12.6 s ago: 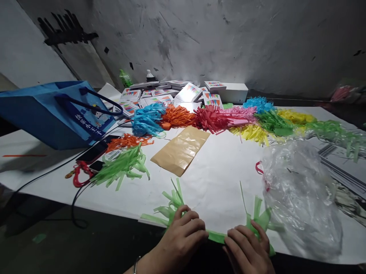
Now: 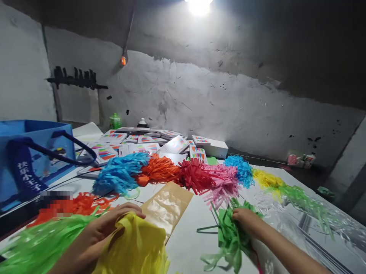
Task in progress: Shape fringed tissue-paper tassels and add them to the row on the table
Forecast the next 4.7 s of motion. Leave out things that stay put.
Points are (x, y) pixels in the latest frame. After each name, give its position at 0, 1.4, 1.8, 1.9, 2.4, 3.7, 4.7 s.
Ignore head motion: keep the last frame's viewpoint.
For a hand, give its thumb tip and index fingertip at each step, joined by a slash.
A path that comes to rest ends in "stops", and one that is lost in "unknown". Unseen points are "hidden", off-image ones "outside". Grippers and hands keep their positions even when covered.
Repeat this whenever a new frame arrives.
dark green fringed tissue-paper bundle: (234, 232) (247, 226) (257, 199) (256, 199) (262, 189) (263, 201) (263, 201)
yellow fringed tissue-paper sheet: (134, 245) hidden hidden hidden (157, 257) hidden hidden
right hand: (233, 222)/(235, 224) (238, 200)/(241, 198) (265, 177)/(268, 179) (266, 174)/(270, 175) (260, 191)/(261, 192) unknown

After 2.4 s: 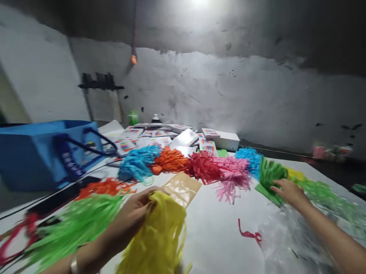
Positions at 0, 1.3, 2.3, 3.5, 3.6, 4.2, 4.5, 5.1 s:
dark green fringed tissue-paper bundle: (272, 180) (271, 190) stops
yellow fringed tissue-paper sheet: (157, 232) hidden hidden outside outside outside outside outside

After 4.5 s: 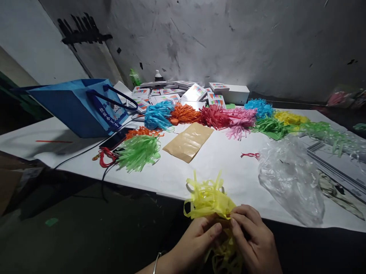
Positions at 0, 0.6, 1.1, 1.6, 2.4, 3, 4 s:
left hand: (222, 225)/(230, 228) (225, 222)/(228, 225) (225, 223)/(227, 227) (230, 236)/(224, 239) (221, 233)/(212, 242) (219, 232)/(214, 241) (213, 220)/(208, 230)
right hand: (234, 222)/(227, 222) (231, 224)/(224, 229) (232, 225)/(228, 234) (234, 217)/(230, 220) (229, 232)/(227, 231) (223, 227)/(220, 235) (232, 222)/(231, 228)

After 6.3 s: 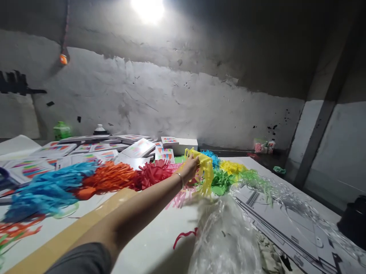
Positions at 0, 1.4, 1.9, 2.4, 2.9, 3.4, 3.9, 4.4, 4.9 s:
yellow fringed tissue-paper bundle: (204, 169) (209, 181) stops

